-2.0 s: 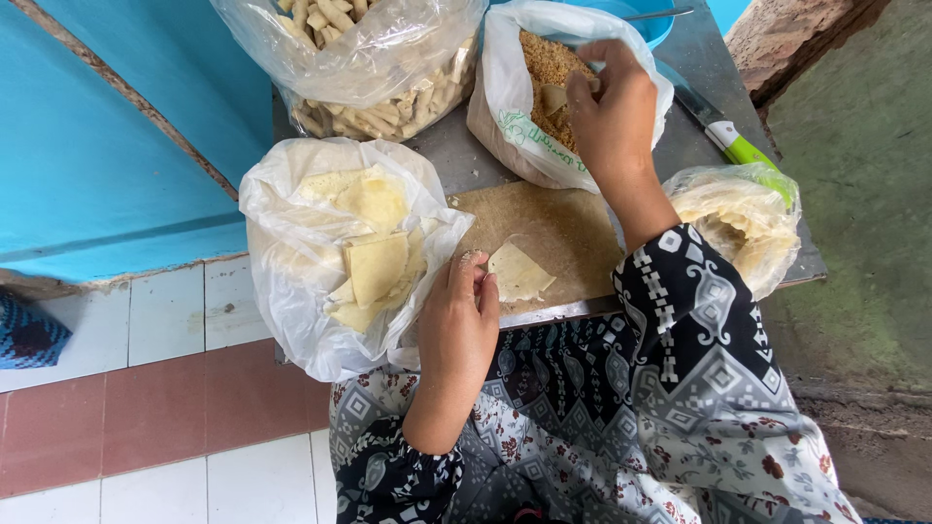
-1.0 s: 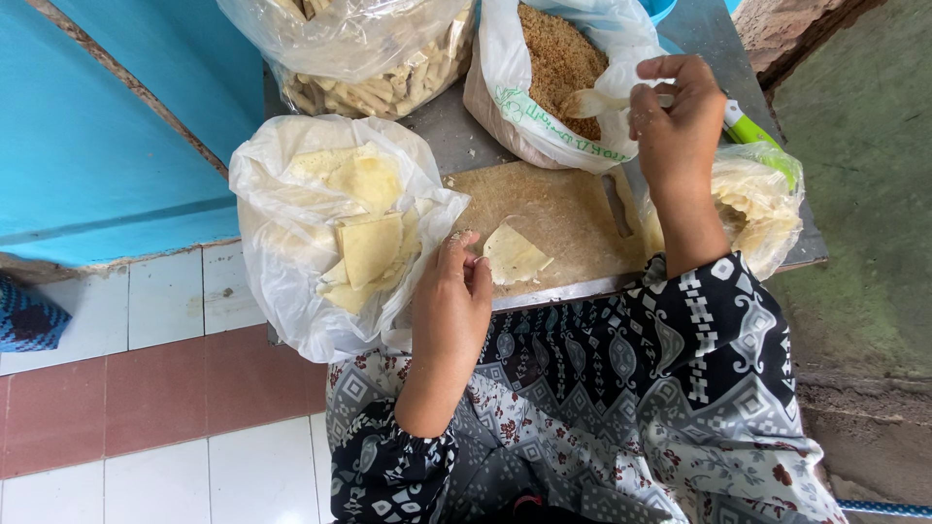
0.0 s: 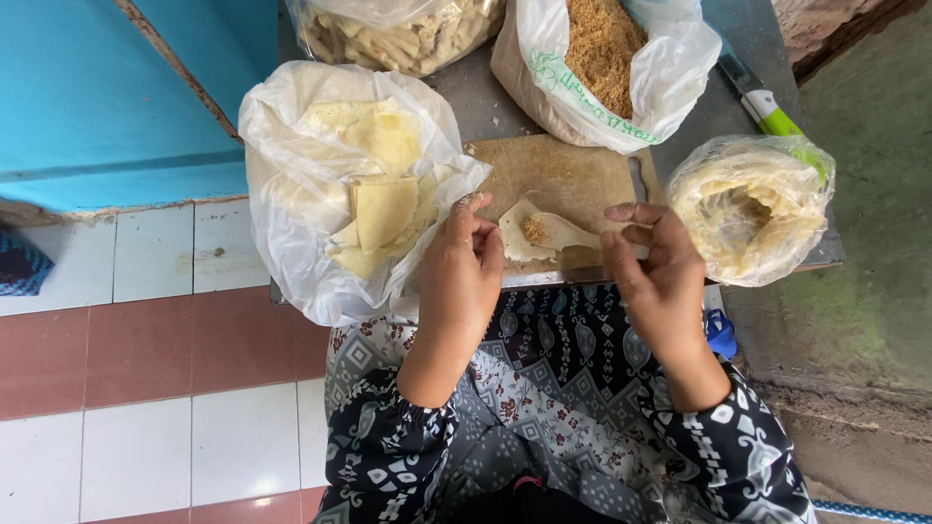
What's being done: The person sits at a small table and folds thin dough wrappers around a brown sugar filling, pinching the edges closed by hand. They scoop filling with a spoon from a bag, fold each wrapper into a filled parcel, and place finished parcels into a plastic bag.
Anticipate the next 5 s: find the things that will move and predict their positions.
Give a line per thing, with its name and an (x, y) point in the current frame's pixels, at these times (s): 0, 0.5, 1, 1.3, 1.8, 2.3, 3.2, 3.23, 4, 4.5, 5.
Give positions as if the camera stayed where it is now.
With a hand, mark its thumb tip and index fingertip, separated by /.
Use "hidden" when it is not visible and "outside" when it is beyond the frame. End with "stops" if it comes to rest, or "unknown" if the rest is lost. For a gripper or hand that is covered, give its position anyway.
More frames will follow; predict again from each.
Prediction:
small translucent plastic spoon: (568, 234) (543, 250) (573, 179) (592, 133) (626, 49) stops
left hand: (494, 232)/(485, 199) (502, 228)/(490, 191) (513, 232)/(503, 196) (516, 237)/(512, 211) (515, 235)/(510, 229) (514, 236)/(511, 230) (513, 247)/(517, 229) (511, 247)/(516, 230) (509, 243)/(509, 235) (506, 233)/(501, 228) (504, 238)/(504, 224)
right hand: (610, 239)/(617, 214) (577, 309)/(554, 274) (620, 186)/(624, 167) (636, 86)/(677, 7) (639, 161)/(646, 139) (559, 228)/(572, 223) (558, 269)/(538, 240) (560, 274)/(539, 244) (535, 236)/(542, 232) (522, 236)/(535, 231) (527, 252)/(521, 228)

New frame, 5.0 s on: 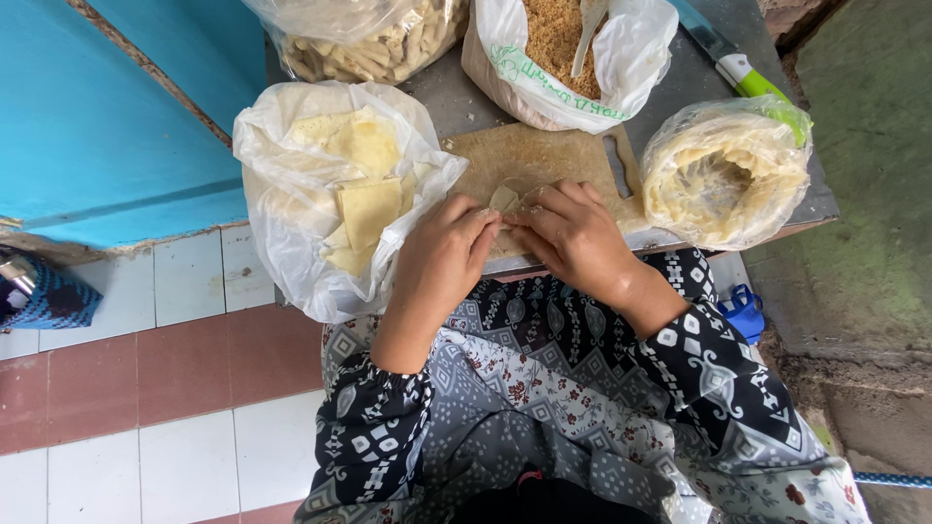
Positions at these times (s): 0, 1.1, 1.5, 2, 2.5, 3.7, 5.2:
left hand: (495, 228)/(494, 215) (494, 221)/(493, 209) (495, 215)/(487, 206) (499, 215)/(495, 170) (486, 224)/(496, 196) (477, 215)/(465, 143) (280, 195)/(250, 180)
right hand: (520, 240)/(511, 218) (516, 218)/(522, 195) (506, 223)/(507, 189) (512, 221)/(519, 182) (517, 212)/(523, 188) (510, 206)/(511, 138) outside

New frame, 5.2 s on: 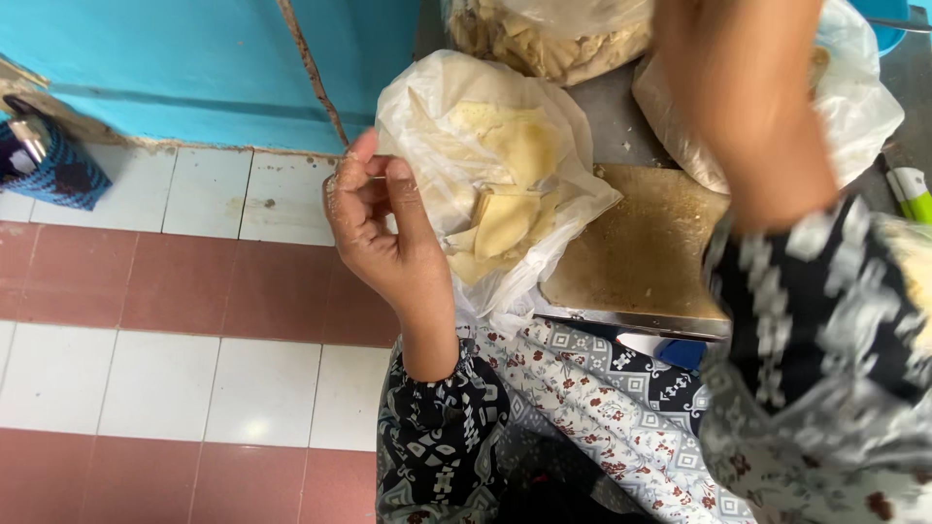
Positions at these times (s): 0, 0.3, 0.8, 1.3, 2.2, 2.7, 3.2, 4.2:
thin square dough wrapper: (504, 221) (488, 218) (487, 218) (498, 205) (584, 227) (654, 239) (652, 265) (665, 304)
left hand: (401, 170)/(373, 144) (378, 175)/(407, 191) (406, 163)/(430, 183) (458, 167)/(471, 199) (558, 199)/(572, 175) (623, 242)/(623, 223) (623, 253)/(626, 243) (632, 285)/(630, 240)
right hand: (675, 1)/outside (489, 246)/(500, 218) (486, 228)/(490, 207) (505, 215)/(518, 185) (621, 191)/(671, 155) (636, 232)/(717, 197) (636, 270)/(724, 209) (655, 297)/(724, 247)

